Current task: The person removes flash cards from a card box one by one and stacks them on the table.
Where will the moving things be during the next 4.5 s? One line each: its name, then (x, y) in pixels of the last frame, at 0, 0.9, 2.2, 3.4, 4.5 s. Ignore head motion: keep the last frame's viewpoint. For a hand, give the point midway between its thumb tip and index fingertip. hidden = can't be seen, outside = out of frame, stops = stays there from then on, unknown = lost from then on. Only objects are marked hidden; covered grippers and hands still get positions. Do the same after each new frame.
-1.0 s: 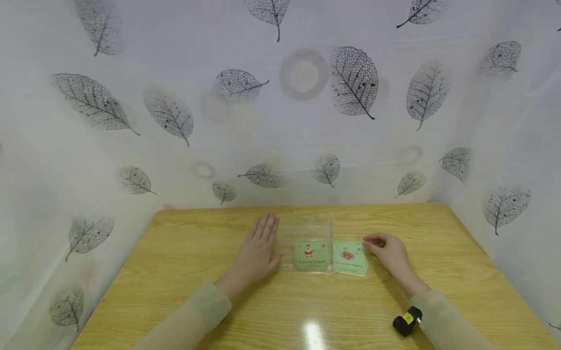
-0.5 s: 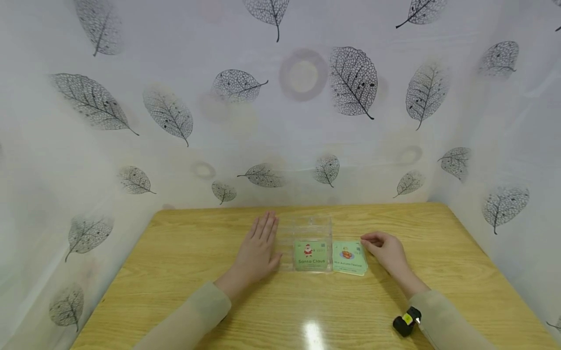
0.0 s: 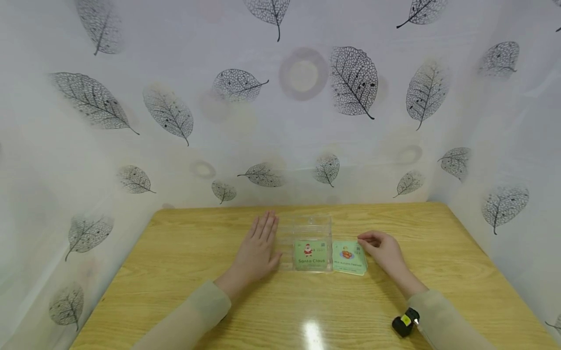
right hand: (359, 241) (352, 239) (338, 240) (331, 243) (327, 245)

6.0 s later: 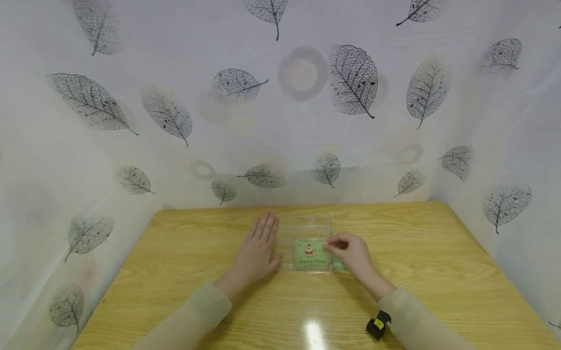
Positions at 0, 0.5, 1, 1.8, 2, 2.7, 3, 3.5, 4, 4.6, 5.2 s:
green Santa Claus flash card: (312, 255) (312, 255) (314, 254) (316, 251) (315, 250) (318, 246) (320, 245) (324, 243) (330, 241) (338, 241) (346, 240)
right hand: (326, 246) (327, 245) (327, 244) (330, 240) (330, 238) (332, 235) (335, 234) (339, 231) (344, 229) (352, 228) (360, 227)

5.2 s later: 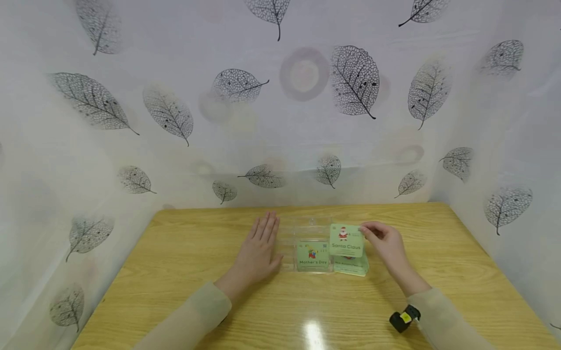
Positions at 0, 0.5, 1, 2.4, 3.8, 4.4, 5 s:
green Santa Claus flash card: (346, 240) (353, 243) (354, 245) (352, 254) (351, 255) stops
right hand: (361, 227) (368, 230) (370, 232) (366, 242) stops

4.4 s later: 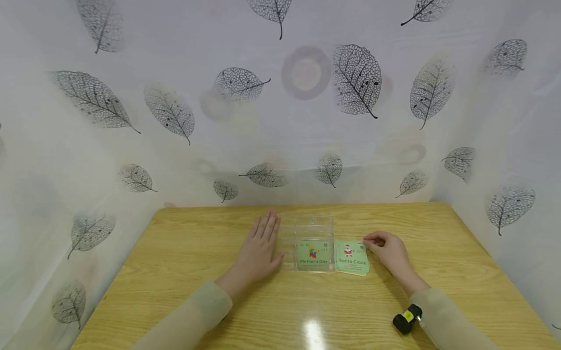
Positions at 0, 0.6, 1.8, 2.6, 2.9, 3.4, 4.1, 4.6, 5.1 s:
right hand: (365, 242) (366, 243) (367, 243) (354, 243) (348, 243) (341, 244) (334, 247) (331, 247) (330, 248)

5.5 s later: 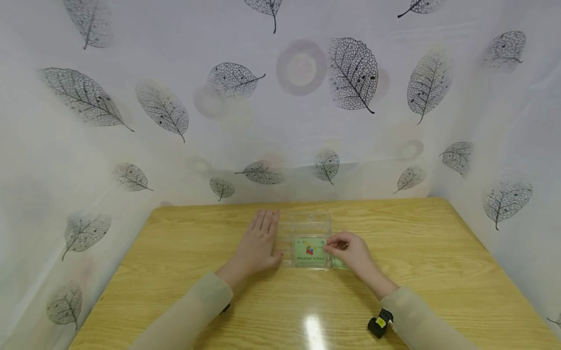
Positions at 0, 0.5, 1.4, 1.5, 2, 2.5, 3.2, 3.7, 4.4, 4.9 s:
green Mother's Day flash card: (310, 252) (312, 251) (312, 249) (312, 249) (315, 247) (319, 242) (327, 238) (334, 236) (345, 235) (351, 237)
right hand: (325, 248) (326, 247) (326, 244) (326, 243) (329, 241) (333, 236) (341, 231) (349, 228) (359, 227) (364, 230)

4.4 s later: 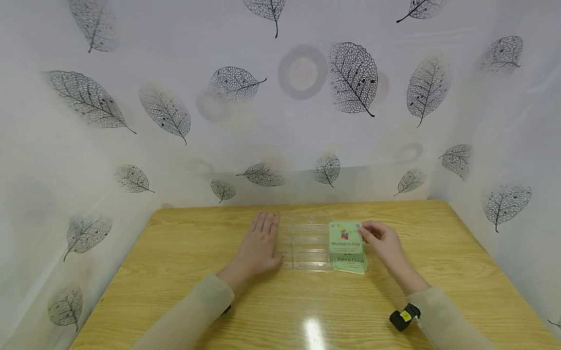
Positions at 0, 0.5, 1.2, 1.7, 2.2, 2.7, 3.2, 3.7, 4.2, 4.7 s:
green Mother's Day flash card: (345, 237) (351, 239) (352, 245) (351, 248) (351, 250) (350, 252) stops
right hand: (359, 229) (365, 232) (365, 237) (364, 241) stops

